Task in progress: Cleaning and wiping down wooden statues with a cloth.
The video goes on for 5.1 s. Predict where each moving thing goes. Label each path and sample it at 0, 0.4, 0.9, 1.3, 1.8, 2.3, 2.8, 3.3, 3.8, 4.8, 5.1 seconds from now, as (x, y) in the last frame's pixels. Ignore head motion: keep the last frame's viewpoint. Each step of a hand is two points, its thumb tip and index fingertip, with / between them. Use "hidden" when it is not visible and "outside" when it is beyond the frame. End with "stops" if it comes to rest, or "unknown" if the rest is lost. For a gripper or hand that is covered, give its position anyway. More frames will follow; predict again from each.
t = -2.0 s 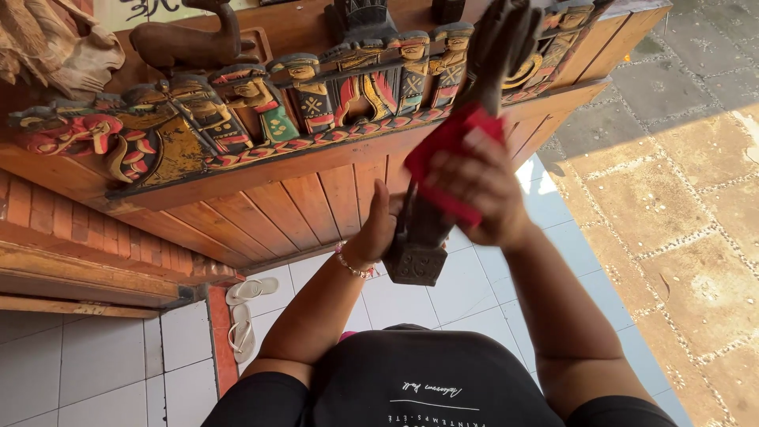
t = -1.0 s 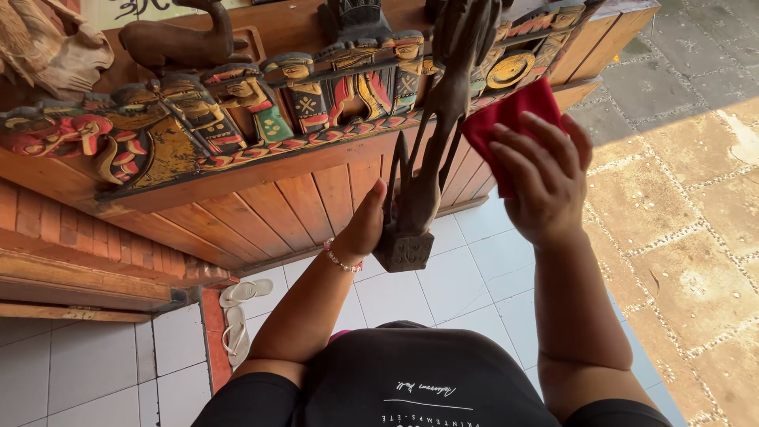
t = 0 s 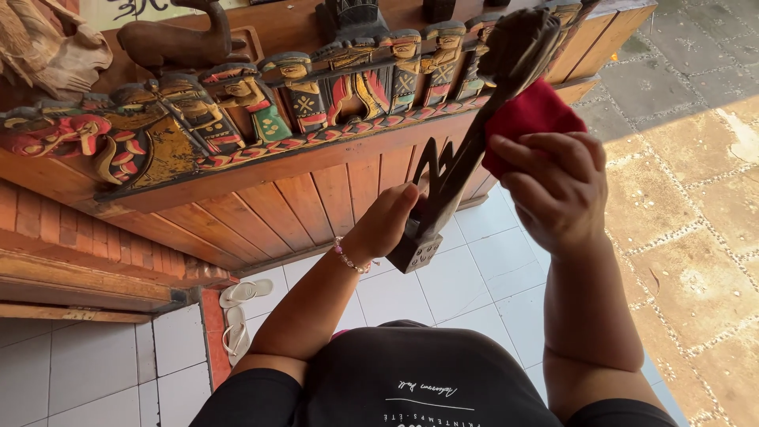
dark carved wooden figure statue: (472, 140) (462, 147) (432, 123) (381, 107) (318, 102) (326, 115) (370, 87) (382, 96) (422, 97) (330, 97) (316, 113)
red cloth: (529, 121) (506, 119) (449, 176) (400, 206) (427, 201) (432, 195) (424, 179) (441, 169) (450, 192) (453, 181) (418, 192)
left hand: (411, 188)/(437, 192) (414, 187)/(435, 200) (392, 168)/(429, 181) (369, 146)/(380, 125) (378, 160)/(384, 154) (386, 153)/(406, 160) (421, 159)/(388, 129) (438, 167)/(395, 123) (439, 195)/(418, 134) (382, 145)/(376, 124) (382, 151)/(337, 129)
right hand: (498, 169)/(500, 165) (475, 173)/(479, 172) (448, 204)/(444, 202) (393, 247)/(379, 224) (413, 257)/(415, 221) (393, 245)/(423, 207) (408, 218)/(436, 165) (460, 204)/(456, 130) (421, 224)/(416, 176) (453, 177)/(443, 164) (411, 211)/(415, 164)

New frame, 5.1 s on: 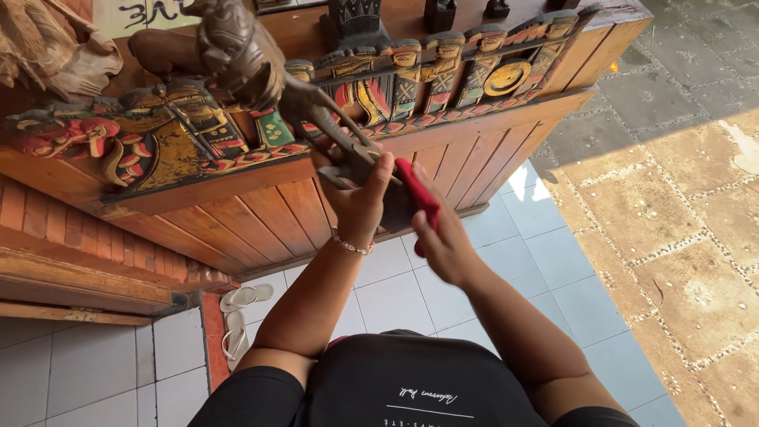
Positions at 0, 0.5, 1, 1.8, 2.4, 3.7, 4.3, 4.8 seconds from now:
dark carved wooden figure statue: (323, 119) (354, 134) (346, 131) (366, 144) (294, 153) (7, 196) (101, 200) (152, 215)
red cloth: (419, 196) (421, 193) (425, 194) (421, 186) (365, 189) (188, 254) (146, 248) (167, 272)
left hand: (385, 156)/(342, 134) (416, 186)/(376, 157) (407, 171)/(367, 147) (428, 192)/(385, 156) (356, 193)/(309, 173) (112, 213)/(55, 209) (69, 278)/(143, 218) (100, 276)/(173, 240)
right hand: (412, 214)/(416, 168) (426, 222)/(415, 177) (437, 201)/(418, 168) (433, 192)/(413, 178) (377, 192)/(350, 176) (202, 279)/(168, 229) (157, 271)/(132, 221) (170, 272)/(147, 255)

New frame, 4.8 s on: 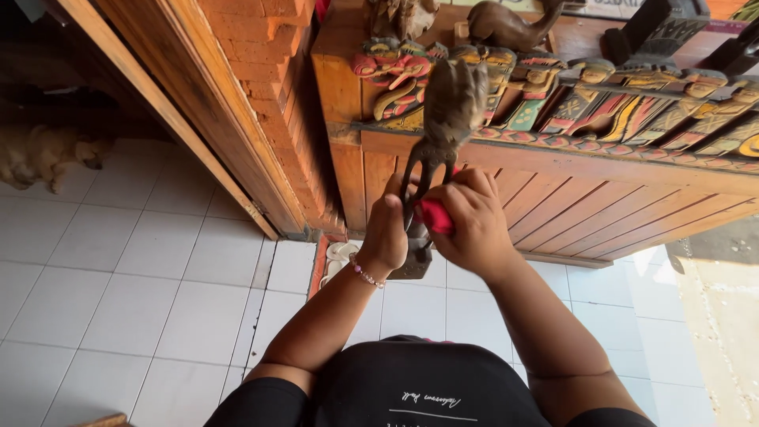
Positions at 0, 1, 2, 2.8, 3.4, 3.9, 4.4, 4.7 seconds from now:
dark carved wooden figure statue: (432, 164) (421, 131) (407, 145) (441, 150) (431, 157) (431, 159) (446, 172) (448, 171)
red cloth: (434, 213) (435, 161) (427, 202) (441, 188) (518, 173) (447, 177) (487, 179) (483, 187)
left hand: (390, 198)/(420, 189) (413, 181)/(439, 167) (383, 174)/(421, 177) (418, 196)/(436, 174) (412, 183)/(433, 188) (410, 185)/(433, 192) (420, 186)/(448, 193) (419, 173)/(430, 184)
right hand: (430, 215)/(430, 195) (446, 187)/(456, 139) (417, 224)/(422, 179) (430, 198)/(429, 184) (508, 176)/(508, 166) (459, 192)/(458, 168) (490, 172)/(481, 161) (461, 190)/(473, 169)

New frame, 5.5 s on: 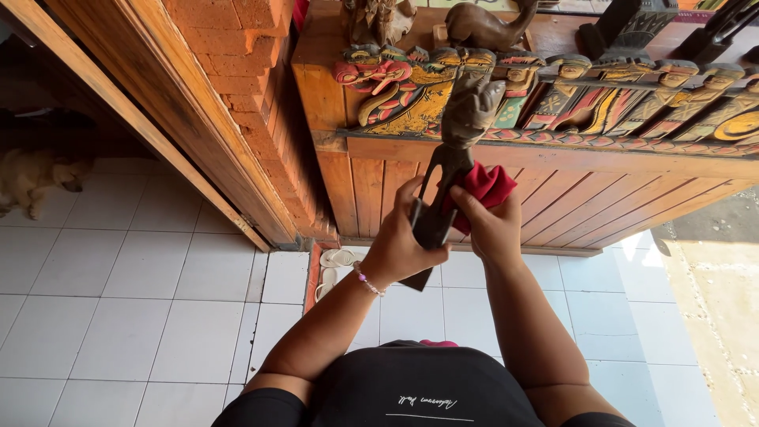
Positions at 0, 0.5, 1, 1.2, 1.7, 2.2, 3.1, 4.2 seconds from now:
dark carved wooden figure statue: (447, 176) (434, 167) (442, 169) (445, 176) (449, 168) (433, 172) (435, 173) (424, 190)
red cloth: (483, 190) (470, 201) (477, 198) (473, 205) (489, 186) (505, 163) (542, 146) (471, 113)
left hand: (452, 248)/(422, 177) (431, 249)/(418, 172) (431, 249)/(422, 174) (428, 252)/(423, 176) (434, 253)/(428, 176) (428, 238)/(410, 169) (431, 243)/(413, 173) (427, 257)/(417, 186)
right hand: (460, 191)/(466, 173) (463, 203)/(467, 184) (465, 199)/(464, 180) (478, 197)/(478, 176) (480, 188)/(476, 166) (497, 159)/(524, 141) (512, 153)/(519, 139) (460, 143)/(476, 93)

